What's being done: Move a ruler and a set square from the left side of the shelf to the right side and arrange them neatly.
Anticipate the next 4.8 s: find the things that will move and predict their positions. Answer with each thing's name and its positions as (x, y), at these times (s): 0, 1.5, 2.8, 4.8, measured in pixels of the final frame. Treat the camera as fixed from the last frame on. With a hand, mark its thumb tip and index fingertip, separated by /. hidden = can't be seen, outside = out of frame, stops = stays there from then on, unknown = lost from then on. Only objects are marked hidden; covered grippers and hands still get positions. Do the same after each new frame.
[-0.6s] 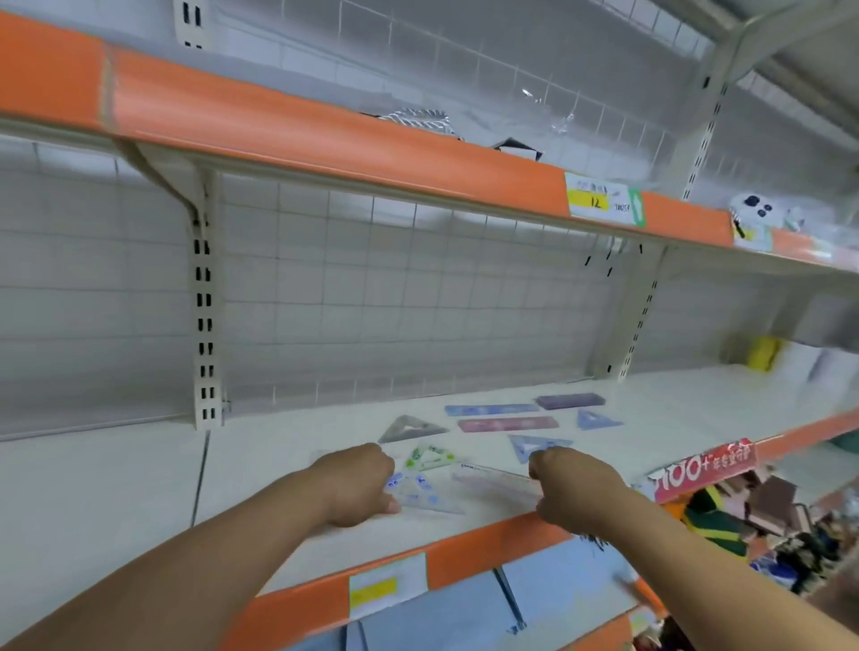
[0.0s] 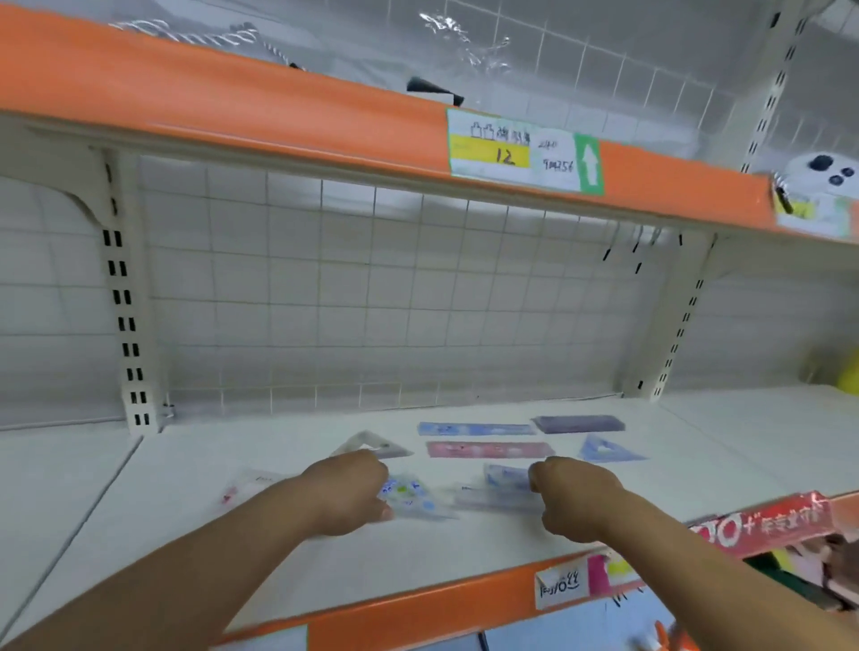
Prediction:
clear straight ruler: (497, 499) (605, 505) (612, 504) (569, 422)
clear set square with blue pattern: (409, 498) (514, 538) stops
left hand: (392, 504)/(370, 501) (443, 568)/(405, 548) (424, 567)/(427, 561) (480, 540)/(453, 523)
right hand: (550, 499)/(535, 488) (645, 510)/(621, 486) (655, 494)/(637, 493) (596, 419)/(579, 418)

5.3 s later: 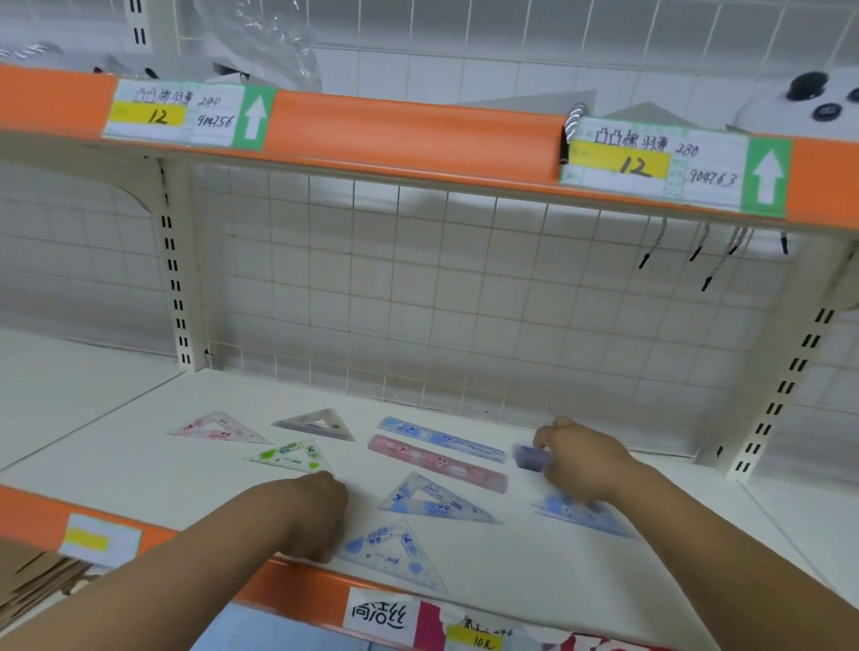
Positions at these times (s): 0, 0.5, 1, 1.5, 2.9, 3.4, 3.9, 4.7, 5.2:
clear set square with blue pattern: (393, 553) (398, 548) (400, 548) (404, 543) (500, 525) (567, 492) (577, 505) (575, 505) (567, 504)
left hand: (333, 539)/(333, 515) (378, 560)/(373, 512) (380, 553)/(372, 519) (376, 554)/(384, 515) (433, 568)/(420, 539) (419, 567)/(423, 524) (418, 562)/(421, 527) (414, 564)/(411, 538) (420, 533)/(411, 503)
right hand: (552, 460)/(536, 451) (416, 582)/(446, 554) (417, 573)/(445, 574) (421, 563)/(421, 534) (517, 546)/(530, 526) (598, 507)/(606, 507) (609, 520)/(605, 510) (608, 516)/(611, 508) (595, 518)/(591, 513)

